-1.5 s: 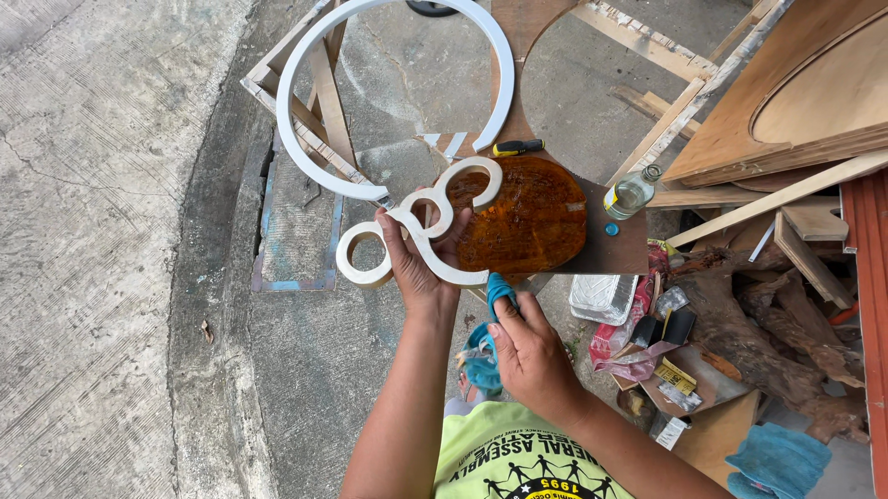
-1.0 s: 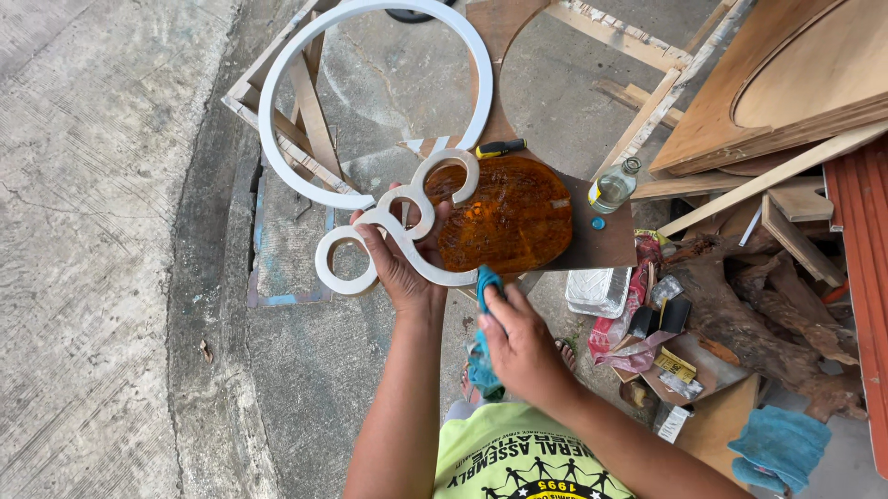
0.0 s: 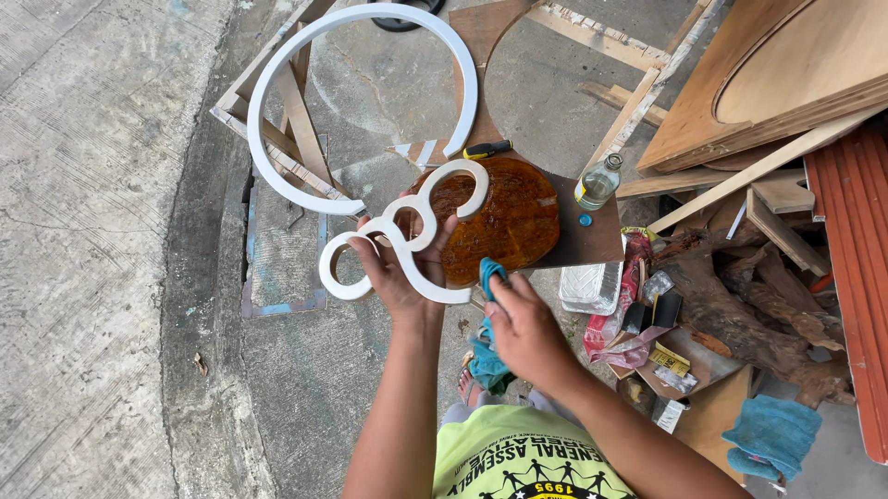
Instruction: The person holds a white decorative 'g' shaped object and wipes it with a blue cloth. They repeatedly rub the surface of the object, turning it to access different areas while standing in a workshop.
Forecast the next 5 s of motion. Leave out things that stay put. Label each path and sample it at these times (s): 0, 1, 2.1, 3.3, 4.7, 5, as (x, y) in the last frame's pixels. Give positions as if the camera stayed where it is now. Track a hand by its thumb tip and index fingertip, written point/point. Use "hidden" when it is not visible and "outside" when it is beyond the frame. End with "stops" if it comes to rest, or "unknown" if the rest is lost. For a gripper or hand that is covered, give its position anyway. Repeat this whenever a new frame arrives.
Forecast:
metallic cursive letter sign piece: (401, 233) (434, 249) (414, 238) (457, 232) (460, 217) (464, 215)
blue wiping cloth: (490, 333) (520, 348) (529, 332) (511, 331) (532, 328) (530, 303)
left hand: (352, 239)/(365, 219) (436, 277)/(396, 228) (400, 265)/(379, 217) (425, 235)/(427, 201) (404, 202)/(430, 179) (433, 191)/(450, 182)
right hand: (494, 308)/(485, 283) (510, 322)/(500, 302) (535, 302)/(534, 276) (490, 324)/(488, 299) (539, 317)/(534, 333) (533, 322)/(511, 315)

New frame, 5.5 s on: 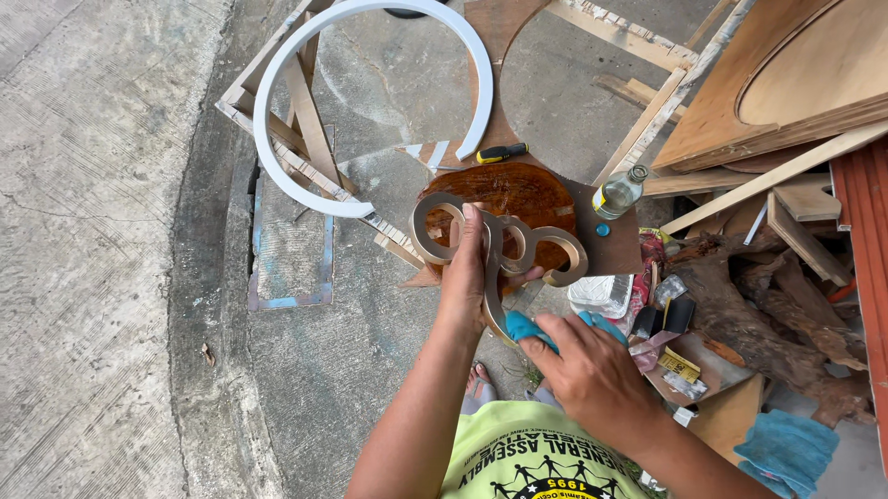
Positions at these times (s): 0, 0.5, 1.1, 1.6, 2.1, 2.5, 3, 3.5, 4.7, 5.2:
metallic cursive letter sign piece: (497, 247) (513, 260) (493, 250) (488, 243) (490, 242) (506, 248) (497, 250) (435, 240) (477, 294) (512, 317)
blue wiping cloth: (555, 330) (541, 328) (539, 343) (540, 343) (552, 342) (529, 353) (536, 351) (555, 368) (600, 365) (593, 287)
left hand: (470, 206)/(481, 204) (487, 216)/(499, 226) (470, 207)/(486, 210) (451, 198)/(477, 194) (428, 215)/(464, 188) (455, 230)/(489, 198) (458, 232)/(483, 202) (373, 245)/(398, 184) (479, 356)/(489, 247) (541, 380)/(562, 302)
right hand: (546, 353)/(527, 335) (531, 344)/(525, 329) (539, 351)/(530, 350) (540, 349)/(511, 340) (569, 346)/(529, 334) (546, 365)/(511, 359) (549, 358)/(509, 350) (564, 344)/(548, 340) (608, 330)/(602, 300) (568, 326)/(557, 301)

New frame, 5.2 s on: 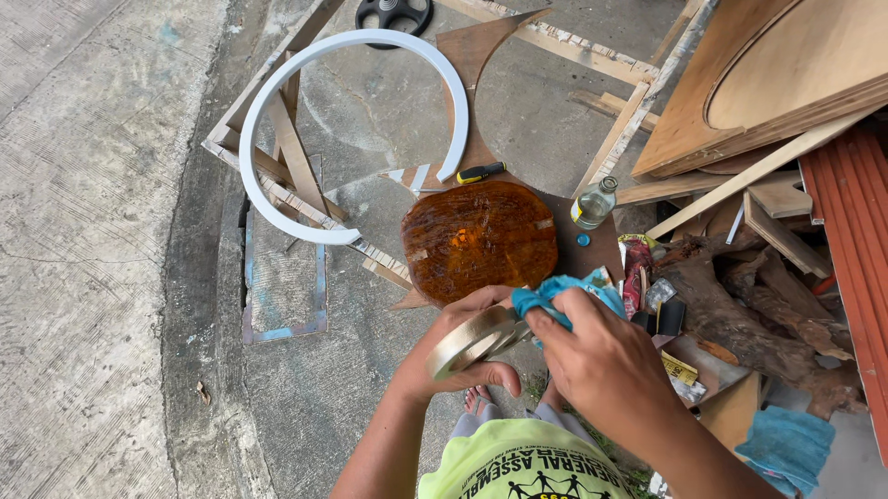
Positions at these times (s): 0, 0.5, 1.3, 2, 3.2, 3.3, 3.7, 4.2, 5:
metallic cursive letter sign piece: (488, 334) (482, 340) (494, 327) (490, 335) (499, 328) (498, 326) (504, 329) (491, 330) (478, 319)
blue wiping cloth: (566, 299) (532, 341) (558, 341) (546, 368) (548, 321) (546, 321) (550, 340) (553, 343) (584, 331)
left hand: (518, 394)/(535, 316) (522, 366)/(533, 298) (471, 351)/(513, 298) (489, 365)/(522, 294) (503, 373)/(522, 290) (501, 370)/(521, 289) (502, 381)/(521, 284) (487, 378)/(502, 287) (448, 355)/(504, 316)
right hand: (546, 339)/(533, 316) (532, 342)/(524, 323) (559, 346)/(547, 342) (551, 347)/(534, 333) (544, 338)/(534, 323) (544, 338)/(532, 320) (561, 327)/(553, 334) (569, 331)/(551, 321) (587, 305)/(584, 293)

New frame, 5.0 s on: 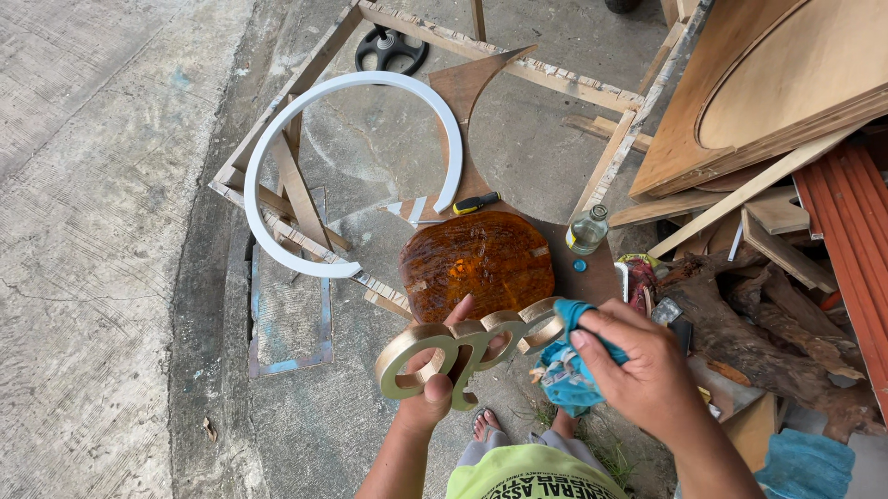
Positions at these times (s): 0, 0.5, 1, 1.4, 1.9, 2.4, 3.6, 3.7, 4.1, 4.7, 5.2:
metallic cursive letter sign piece: (468, 352) (479, 357) (485, 355) (484, 360) (483, 365) (492, 364) (507, 373) (498, 366) (513, 365) (444, 314) (447, 301)
blue wiping cloth: (573, 360) (511, 365) (572, 394) (602, 376) (571, 364) (584, 330) (583, 357) (619, 350) (648, 325) (628, 363) (583, 355)
left hand: (438, 390)/(494, 347) (473, 396)/(494, 307) (477, 404)/(490, 315) (456, 395)/(507, 352) (461, 399)/(481, 309) (468, 404)/(487, 303) (496, 441)/(490, 314) (470, 439)/(481, 312) (495, 431)/(490, 300) (365, 327)/(438, 268) (390, 303)/(435, 282)
right hand: (574, 334)/(572, 322) (512, 363)/(500, 355) (576, 379)/(588, 397) (594, 350)/(583, 346) (583, 353)/(573, 332) (576, 342)/(569, 330) (622, 321)/(613, 301) (633, 314)/(628, 298) (608, 332)/(593, 312) (626, 332)/(615, 316) (606, 317)/(585, 296)

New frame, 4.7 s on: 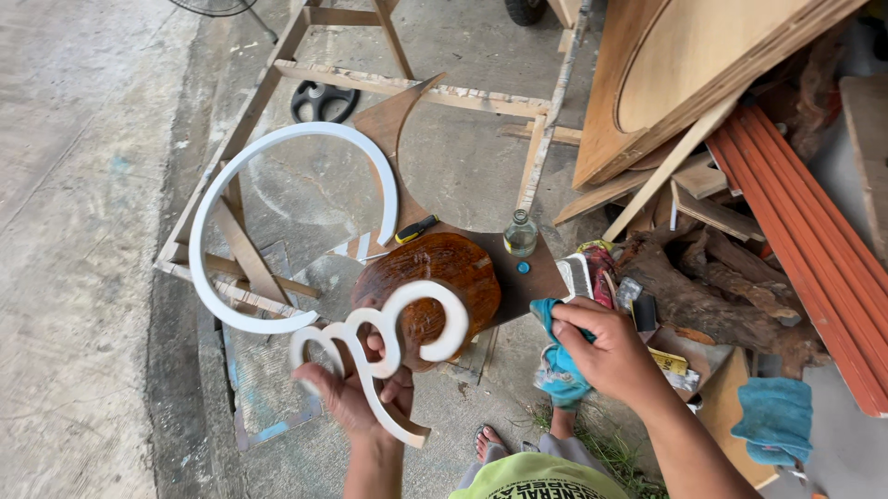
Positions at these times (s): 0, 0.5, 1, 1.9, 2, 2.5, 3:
metallic cursive letter sign piece: (380, 349) (393, 333) (400, 332) (434, 339) (436, 337) (459, 343) (449, 344)
blue wiping cloth: (562, 356) (507, 360) (528, 325) (570, 358) (565, 368) (560, 375) (538, 390)
left hand: (300, 381)/(369, 305) (337, 348)/(378, 318) (330, 351)/(397, 309) (389, 355)/(414, 299) (394, 351)/(422, 298) (438, 339)/(449, 313) (477, 348)/(470, 335)
right hand: (553, 328)/(543, 314) (519, 320)/(499, 304) (478, 350)/(474, 345) (579, 331)/(560, 314) (595, 325)/(565, 317) (565, 353)/(559, 322) (554, 353)/(555, 324)

